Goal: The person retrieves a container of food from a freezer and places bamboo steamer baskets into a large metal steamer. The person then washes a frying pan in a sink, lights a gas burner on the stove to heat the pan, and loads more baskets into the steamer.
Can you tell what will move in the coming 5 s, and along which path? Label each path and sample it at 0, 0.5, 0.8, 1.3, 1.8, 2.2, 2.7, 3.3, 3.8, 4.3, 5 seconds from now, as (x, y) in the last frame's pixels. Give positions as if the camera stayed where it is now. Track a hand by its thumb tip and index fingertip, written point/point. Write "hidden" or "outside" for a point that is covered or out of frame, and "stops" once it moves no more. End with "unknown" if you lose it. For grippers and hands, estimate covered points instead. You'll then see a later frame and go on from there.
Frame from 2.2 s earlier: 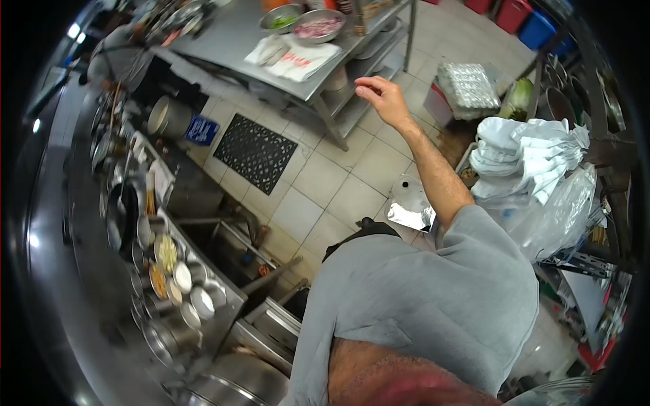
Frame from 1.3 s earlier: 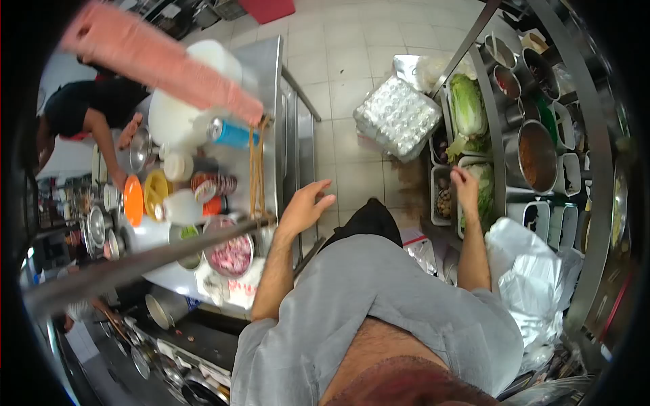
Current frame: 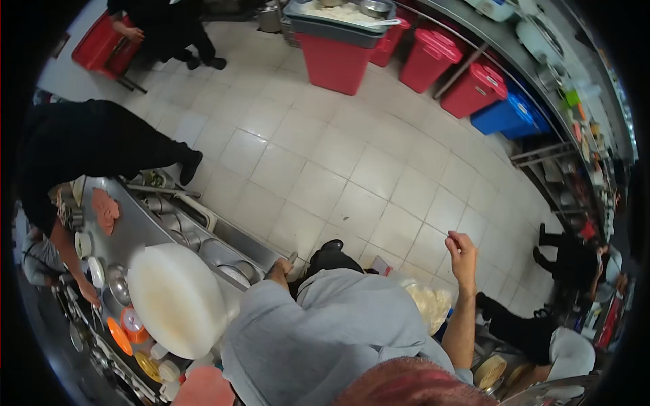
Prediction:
left hand: (292, 264)/(288, 265) (308, 271)/(304, 273) (318, 247)/(315, 251) (253, 139)/(252, 145) (220, 86)/(221, 91) (196, 82)/(196, 87) (155, 52)/(155, 56) (123, 81)/(124, 85) (92, 106)/(94, 109) (70, 139)/(71, 142) (64, 171)/(65, 172)
right hand: (447, 238)/(449, 231) (443, 193)/(443, 190) (403, 109)/(401, 107) (297, 39)/(297, 40) outside (204, 9)/(206, 10) (174, 15)/(177, 16) (104, 56)/(105, 58) (76, 77)/(77, 78) (61, 121)/(62, 121) (45, 154)/(46, 154)

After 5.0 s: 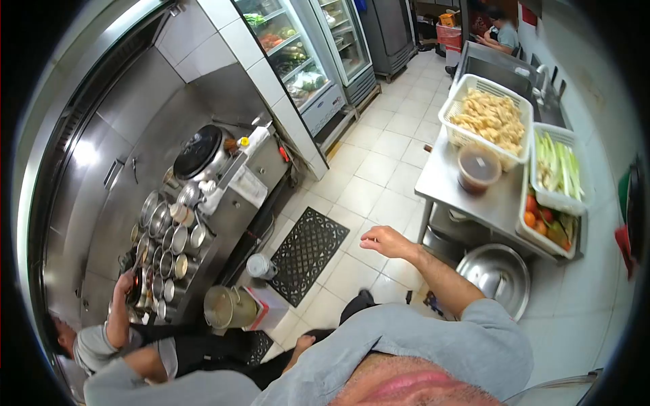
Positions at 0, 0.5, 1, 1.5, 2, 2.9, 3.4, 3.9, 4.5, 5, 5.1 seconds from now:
glass refrigerator door with grey frame: (342, 32) (342, 32) (342, 32) (342, 32) (342, 32) (325, 19) (335, 7) outside (354, 2) stops
clear lidded container with a few dumplings: hidden hidden hidden (341, 31) (341, 31) (341, 31) (341, 30) (342, 29) (346, 26) (355, 23) (359, 22)
left hand: (317, 335)/(315, 337) (305, 174)/(302, 175) (317, 150)/(316, 152) (343, 78)/(341, 80) (362, 76)/(359, 79) outside outside outside stops
right hand: (364, 242)/(365, 238) (368, 130)/(370, 132) (370, 71)/(371, 73) (362, 7)/(358, 4) outside (391, 19)/(390, 19) (365, 17)/(364, 19) (344, 25)/(345, 30) (353, 24)/(351, 27) (367, 23)/(364, 26) (371, 22)/(368, 25)

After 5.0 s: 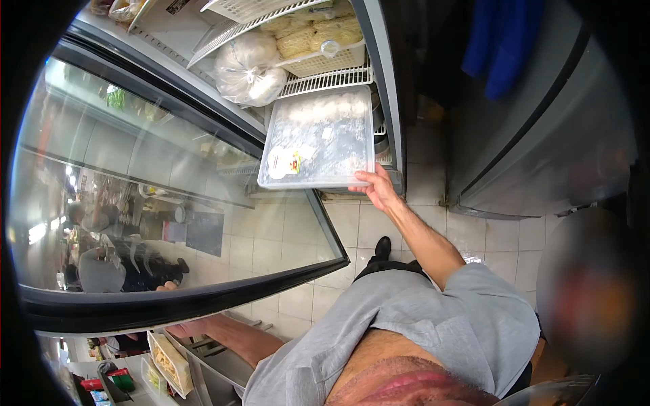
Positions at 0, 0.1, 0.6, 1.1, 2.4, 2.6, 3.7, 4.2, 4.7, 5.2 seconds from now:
glass refrigerator door with grey frame: (168, 198) (169, 193) (192, 180) (272, 69) (301, 2) stops
clear lidded container with a few dumplings: (319, 139) (323, 151) (406, 210) (449, 243) (381, 361) (386, 358) hidden hidden hidden hidden
left hand: (157, 312)/(163, 309) (156, 313)/(159, 306) (186, 293)/(159, 280) (274, 11)/(267, 14) (506, 18)/(501, 7) (533, 22)/(531, 13) unknown
right hand: (359, 170)/(360, 160) (367, 185)/(366, 173) (444, 266)/(445, 247) (402, 303)/(424, 298) (335, 332)/(337, 336) (360, 347)/(348, 352) (588, 65)/(587, 65) unknown

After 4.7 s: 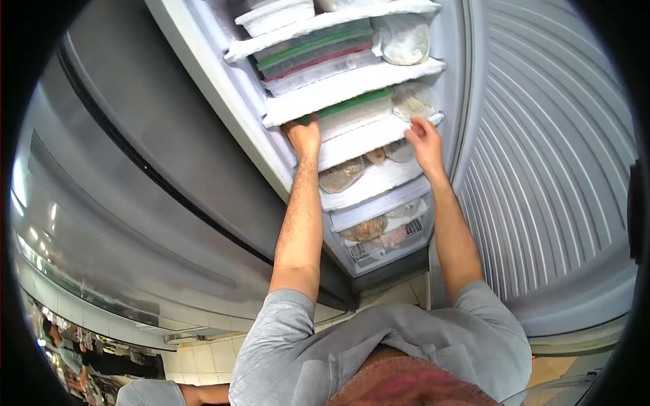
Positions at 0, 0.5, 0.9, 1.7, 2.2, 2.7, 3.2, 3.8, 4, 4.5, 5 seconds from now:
solid grey freezer door with ribbed lining: (548, 173) (548, 173) (548, 173) (548, 173) (548, 173) (548, 173) (548, 173) (435, 66) (429, 98) hidden hidden
clear lidded container full of white dumplings: (350, 119) (354, 117) (353, 117) (370, 121) (387, 158) (379, 195) (353, 198) (278, 261) (242, 358) (184, 393) outside
left hand: (316, 113)/(283, 110) (317, 114)/(301, 109) (317, 119)/(302, 104) (298, 145)/(312, 137) (345, 212)/(345, 189) (338, 252)/(336, 219) (300, 251)/(292, 223) (214, 379)/(218, 347) outside/(216, 399) outside outside
right hand: (406, 130)/(412, 118) (377, 85)/(381, 73) (378, 87)/(381, 75) (437, 117)/(443, 115) (467, 172)/(465, 158) (474, 219)/(473, 201) (463, 218)/(449, 193) (362, 221)/(339, 192) (277, 275)/(262, 251) (169, 339)/(171, 341) (145, 386)/(152, 391)

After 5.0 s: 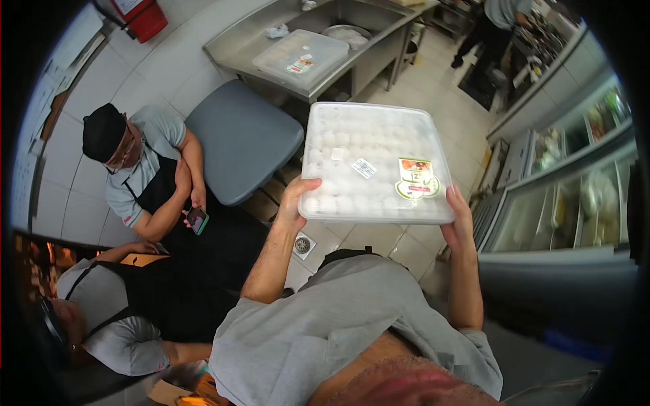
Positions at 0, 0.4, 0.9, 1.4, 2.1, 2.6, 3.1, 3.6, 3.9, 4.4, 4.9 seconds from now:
clear lidded container with a few dumplings: (301, 57) (301, 57) (301, 57) (301, 57) (301, 57) (301, 57) (301, 57) (310, 58) (315, 58) (323, 59) (389, 33)
clear lidded container full of white dumplings: (375, 164) (335, 87) (308, 51) (297, 58) (306, 58) (318, 43) (326, 49) (326, 49) (317, 45) (326, 41) (398, 18)
left hand: (317, 180)/(329, 171) (294, 107)/(301, 106) (282, 60)/(285, 66) (287, 61)/(280, 70) (288, 43)/(272, 43) (343, 30)/(336, 24) (354, 33)/(345, 26) (341, 28)/(331, 23) (321, 35)/(310, 34) (312, 50)/(305, 58) (364, 20)/(359, 28)
right hand: (450, 186)/(441, 174) (394, 67)/(385, 68) (344, 29)/(339, 33) (329, 43)/(330, 41) (349, 44)/(350, 47) (392, 58)/(395, 61) (432, 81)/(429, 87) (357, 40)/(359, 51) (331, 41)/(329, 55) (346, 33)/(341, 42) (424, 19)/(416, 27)

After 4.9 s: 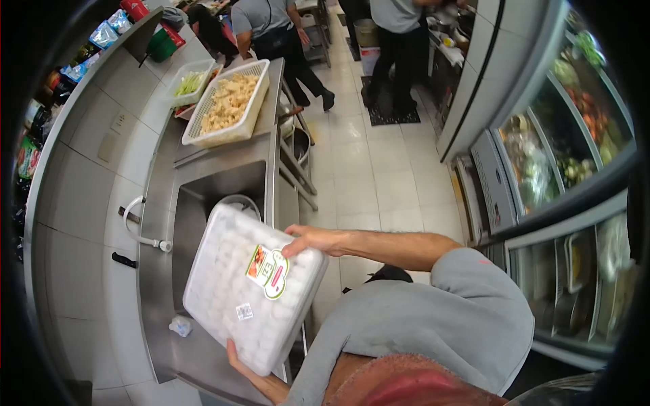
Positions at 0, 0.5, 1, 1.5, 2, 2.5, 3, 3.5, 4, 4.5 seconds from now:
clear lidded container with a few dumplings: (264, 294) (317, 107) (318, 33) (284, 24) (263, 20) (237, 25) (220, 26) (213, 26) (216, 22) (222, 18)
clear lidded container full of white dumplings: (252, 287) (308, 81) (311, 20) (278, 12) (258, 11) (234, 16) (216, 20) (210, 20) (213, 18) (220, 14)
left hand: (230, 346)/(234, 332) (263, 123)/(266, 124) (287, 35)/(291, 38) (263, 26)/(263, 31) (247, 23)/(247, 28) (225, 25)/(225, 29) (208, 29)/(210, 31) (202, 28)/(204, 30) (206, 24)/(207, 27) (213, 19)/(215, 20)
right hand: (285, 254)/(284, 241) (354, 67)/(351, 75) (344, 12)/(343, 18) (299, 4)/(297, 10) (273, 3)/(273, 7) (244, 9)/(245, 14) (227, 14)/(227, 17) (219, 15)/(219, 18) (221, 14)/(222, 16) (227, 10)/(228, 11)

